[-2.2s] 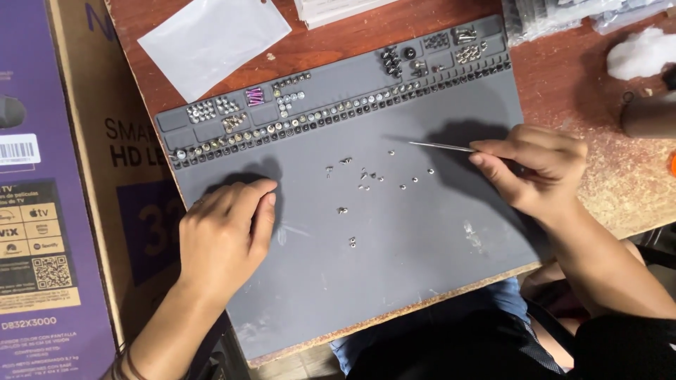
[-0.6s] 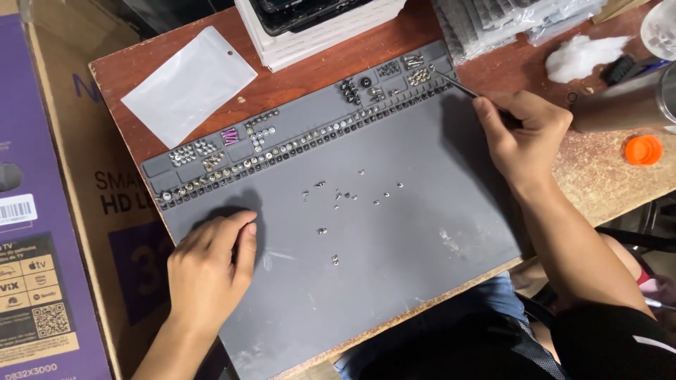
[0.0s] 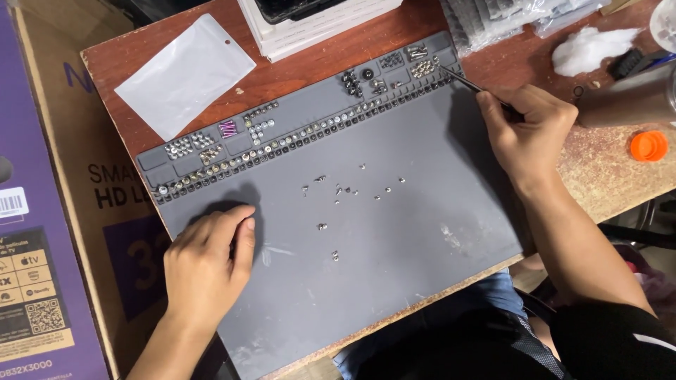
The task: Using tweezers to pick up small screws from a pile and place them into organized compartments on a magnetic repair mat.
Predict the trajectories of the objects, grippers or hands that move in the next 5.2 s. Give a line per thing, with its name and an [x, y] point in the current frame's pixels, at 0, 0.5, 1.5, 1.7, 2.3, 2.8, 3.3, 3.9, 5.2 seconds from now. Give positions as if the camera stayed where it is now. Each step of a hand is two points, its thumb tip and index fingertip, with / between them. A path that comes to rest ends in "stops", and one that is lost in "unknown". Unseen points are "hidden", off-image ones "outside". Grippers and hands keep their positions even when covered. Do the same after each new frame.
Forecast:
metal tweezers: [468, 83] [373, 198] [470, 79] [472, 78] [469, 76] [419, 152] [391, 187] [396, 176] [469, 77]
small silver screw: [337, 202] [337, 202] [441, 58] [443, 57] [442, 58] hidden hidden hidden hidden
small silver screw: [355, 192] [355, 192] [355, 192] [355, 192] [355, 192] [355, 192] [355, 192] [362, 177] [442, 58]
right hand: [486, 90]/[486, 89] [394, 194]/[395, 192] [489, 92]/[487, 90] [488, 89]/[486, 87] [484, 85]/[484, 83] [443, 155]/[442, 152] [411, 183]/[413, 181] [417, 176]/[417, 173] [486, 87]/[486, 84]

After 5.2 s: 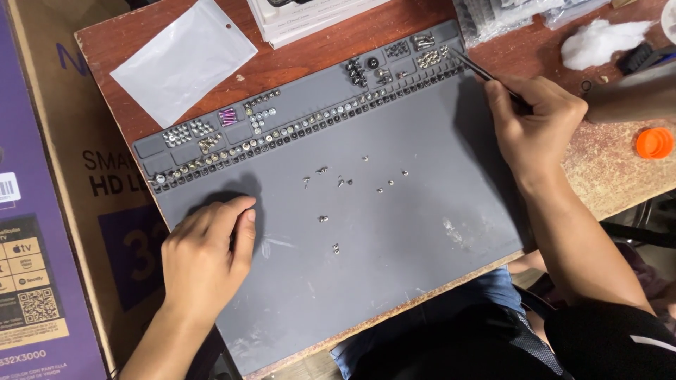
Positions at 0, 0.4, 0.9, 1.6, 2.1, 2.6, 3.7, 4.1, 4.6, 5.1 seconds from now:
metal tweezers: [476, 69] [408, 152] [401, 157] [488, 66] [479, 64] [467, 119] [441, 170] [499, 99] [458, 149] [455, 151]
small silver screw: [365, 158] [365, 158] [364, 158] [460, 44] [452, 44] hidden hidden hidden hidden hidden
small silver screw: [406, 172] [406, 172] [406, 172] [406, 172] [406, 172] [406, 172] [406, 168] [417, 159] [420, 150] [418, 151]
right hand: [494, 79]/[493, 77] [432, 150]/[437, 147] [420, 158]/[422, 154] [504, 75]/[503, 75] [496, 74]/[494, 71] [486, 122]/[483, 128] [464, 177]/[466, 170] [501, 100]/[502, 101] [483, 158]/[485, 152] [476, 162]/[478, 153]

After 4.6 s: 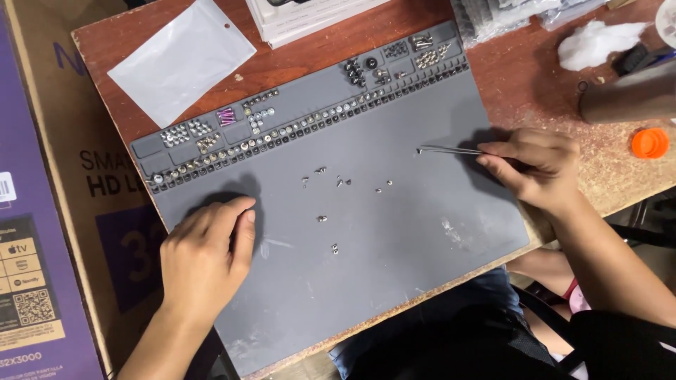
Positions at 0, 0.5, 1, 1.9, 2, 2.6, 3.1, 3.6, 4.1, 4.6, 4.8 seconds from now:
metal tweezers: [456, 150] [453, 152] [453, 152] [453, 151] [453, 151] [494, 102] [478, 65] [478, 68] [442, 161] [424, 179] [440, 155]
small silver screw: [418, 151] [417, 152] [416, 149] [418, 146] [419, 146] [436, 94] [451, 49] [451, 52] hidden hidden hidden
small silver screw: [389, 182] [389, 182] [389, 182] [389, 182] [389, 182] [389, 182] [389, 182] [389, 182] [389, 182] [390, 183] [402, 153]
right hand: [481, 159]/[483, 153] [474, 163]/[476, 154] [475, 162]/[476, 155] [475, 160]/[478, 153] [475, 159]/[478, 152] [500, 105]/[498, 109] [498, 76]/[498, 71] [500, 78]/[499, 72] [464, 167]/[465, 160] [448, 185]/[447, 176] [463, 161]/[460, 155]

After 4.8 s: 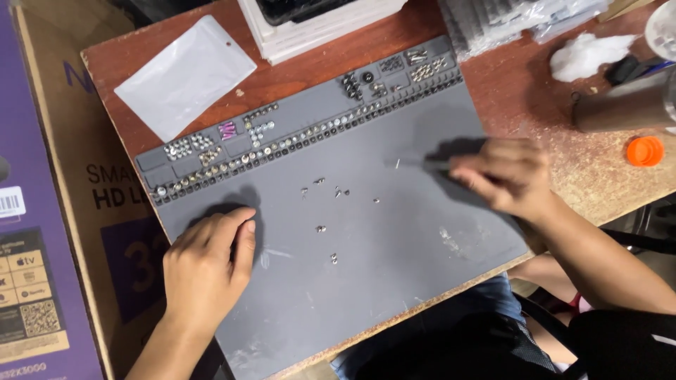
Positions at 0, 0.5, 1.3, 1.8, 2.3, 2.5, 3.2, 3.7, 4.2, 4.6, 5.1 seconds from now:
metal tweezers: [435, 165] [477, 73] [480, 108] [412, 198] [483, 101] [481, 80] [481, 80] [371, 249] [365, 252] [364, 245] [448, 122]
small silver screw: [398, 163] [452, 55] hidden hidden hidden hidden hidden hidden hidden hidden hidden
small silver screw: [376, 199] [376, 199] [376, 199] [376, 200] [433, 103] [456, 64] [456, 63] hidden hidden hidden hidden
small silver screw: [334, 255] [334, 255] [334, 255] [334, 255] [334, 255] [334, 255] [334, 255] [334, 255] [333, 257] [334, 248] [393, 155]
right hand: [458, 170]/[455, 164] [495, 85]/[496, 78] [488, 110]/[487, 112] [436, 203]/[436, 192] [493, 108]/[493, 114] [498, 92]/[499, 86] [494, 89]/[497, 83] [396, 246]/[391, 241] [386, 250]/[382, 246] [386, 244]/[383, 240] [461, 131]/[458, 122]

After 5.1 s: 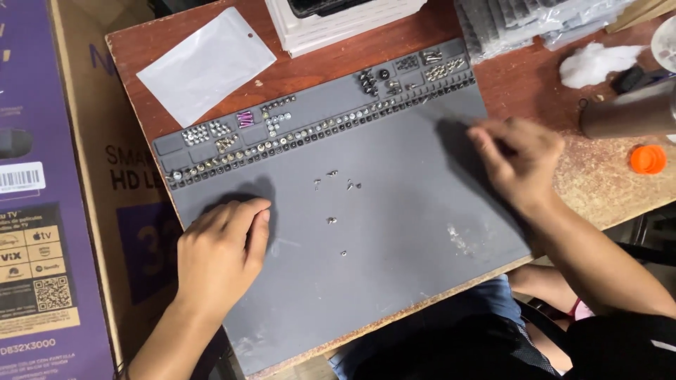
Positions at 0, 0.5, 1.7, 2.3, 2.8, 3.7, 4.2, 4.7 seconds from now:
metal tweezers: [461, 121] [485, 86] [397, 179] [452, 105] [439, 84] [426, 127] [367, 168] [368, 169]
small silver screw: [406, 152] [463, 70] hidden hidden hidden hidden hidden hidden
small dark screw: [358, 186] [358, 186] [362, 173] [425, 93] [413, 70] hidden hidden hidden
right hand: [474, 130]/[470, 122] [502, 98]/[502, 95] [422, 187]/[420, 181] [471, 117]/[471, 112] [458, 95]/[458, 90] [431, 132]/[436, 126] [390, 172]/[389, 168] [389, 173]/[389, 169]

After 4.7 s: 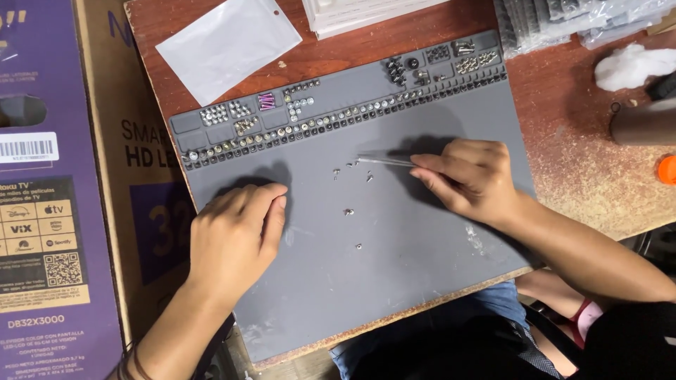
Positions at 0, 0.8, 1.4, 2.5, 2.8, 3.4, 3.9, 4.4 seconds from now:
metal tweezers: [391, 160] [396, 176] [403, 172] [382, 212] [383, 204] [382, 206] [522, 81] [528, 73]
small silver screw: [351, 212] [351, 212] [351, 212] [351, 212] [349, 207] [349, 207] [427, 128] [504, 52]
right hand: [413, 166]/[413, 162] [416, 178]/[414, 176] [426, 174]/[424, 170] [406, 210]/[402, 207] [403, 203]/[400, 200] [404, 203]/[402, 201] [535, 90]/[534, 84] [549, 85]/[548, 84]

